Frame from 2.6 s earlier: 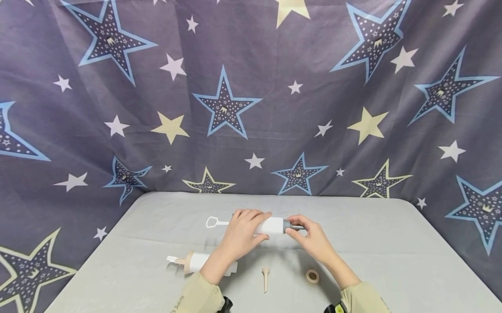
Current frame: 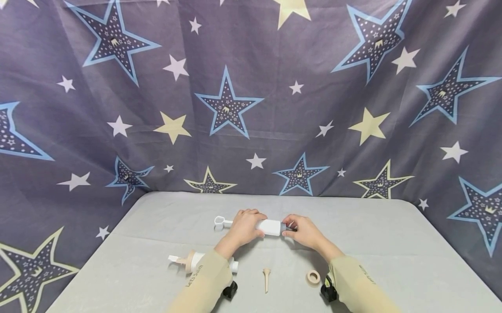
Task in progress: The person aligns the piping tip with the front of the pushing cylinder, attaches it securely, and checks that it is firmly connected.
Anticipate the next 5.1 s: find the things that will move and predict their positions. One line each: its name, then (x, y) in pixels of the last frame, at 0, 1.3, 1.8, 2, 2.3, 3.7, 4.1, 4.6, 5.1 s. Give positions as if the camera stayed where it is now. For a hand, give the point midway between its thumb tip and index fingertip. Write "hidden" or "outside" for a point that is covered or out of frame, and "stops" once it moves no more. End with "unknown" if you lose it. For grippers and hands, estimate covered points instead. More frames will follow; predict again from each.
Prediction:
left hand: (261, 226) (259, 224) (260, 227) (258, 230) (258, 234) (265, 264) (264, 270) stops
right hand: (277, 228) (282, 227) (292, 228) (296, 231) (299, 236) (303, 264) (303, 270) (303, 275) (303, 277)

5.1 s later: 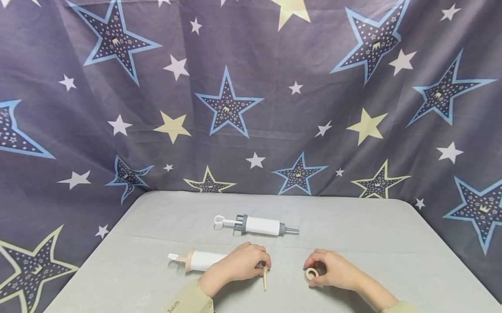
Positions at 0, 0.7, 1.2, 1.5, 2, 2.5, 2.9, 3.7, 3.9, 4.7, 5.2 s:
long beige piping tip: (265, 278) (264, 278) (264, 278) (265, 276) (262, 273) (265, 266) (268, 254) (274, 241) (275, 238) (279, 234) (281, 232)
beige coupler ring: (311, 274) (311, 273) (310, 273) (310, 273) (312, 271) (310, 263) (309, 254) (301, 243) (299, 241) (295, 234) (290, 232)
left hand: (262, 270) (258, 271) (259, 272) (259, 271) (257, 264) (258, 258) (261, 248) (265, 236) (266, 234) (269, 233) (270, 232)
right hand: (302, 275) (302, 275) (301, 275) (301, 273) (302, 270) (301, 262) (302, 253) (295, 242) (293, 240) (288, 233) (283, 231)

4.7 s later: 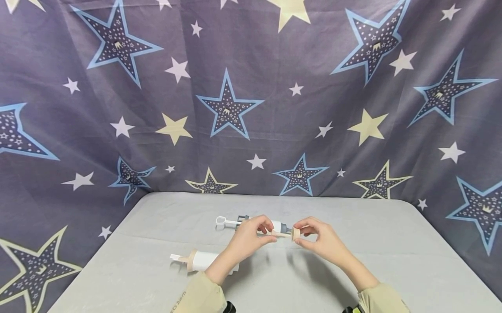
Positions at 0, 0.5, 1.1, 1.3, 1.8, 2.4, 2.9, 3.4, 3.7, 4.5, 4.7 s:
long beige piping tip: (280, 235) (282, 233) (284, 232) (284, 232) (287, 232) (289, 231) (290, 231) (291, 230) (292, 230) (294, 233) (294, 235)
beige coupler ring: (296, 235) (291, 233) (288, 232) (288, 232) (287, 231) (286, 230) (284, 229) (286, 228) (286, 229) (285, 232) (285, 234)
right hand: (289, 233) (284, 232) (282, 231) (281, 231) (281, 230) (279, 229) (279, 228) (279, 228) (280, 228) (280, 231) (279, 233)

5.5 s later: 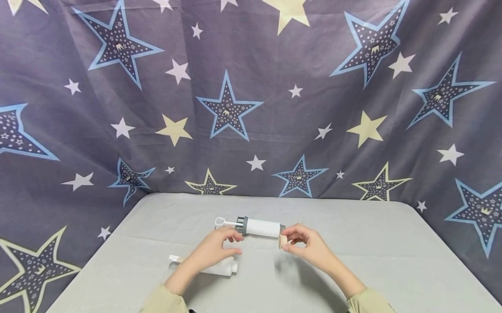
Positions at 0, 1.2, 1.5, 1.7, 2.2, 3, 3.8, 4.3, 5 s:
white piping cylinder with beige collar: (206, 263) (206, 262) (206, 263) (206, 263) (206, 263) (217, 255) (232, 248) (236, 243) (241, 239)
beige coupler ring: (283, 242) (284, 245) (284, 245) (284, 245) (284, 247) (282, 247) (276, 247) (273, 244) (275, 240)
left hand: (237, 245) (221, 263) (220, 268) (220, 268) (220, 268) (232, 257) (247, 248) (252, 243) (256, 240)
right hand: (277, 240) (279, 243) (278, 243) (278, 244) (278, 245) (276, 245) (269, 246) (267, 243) (269, 239)

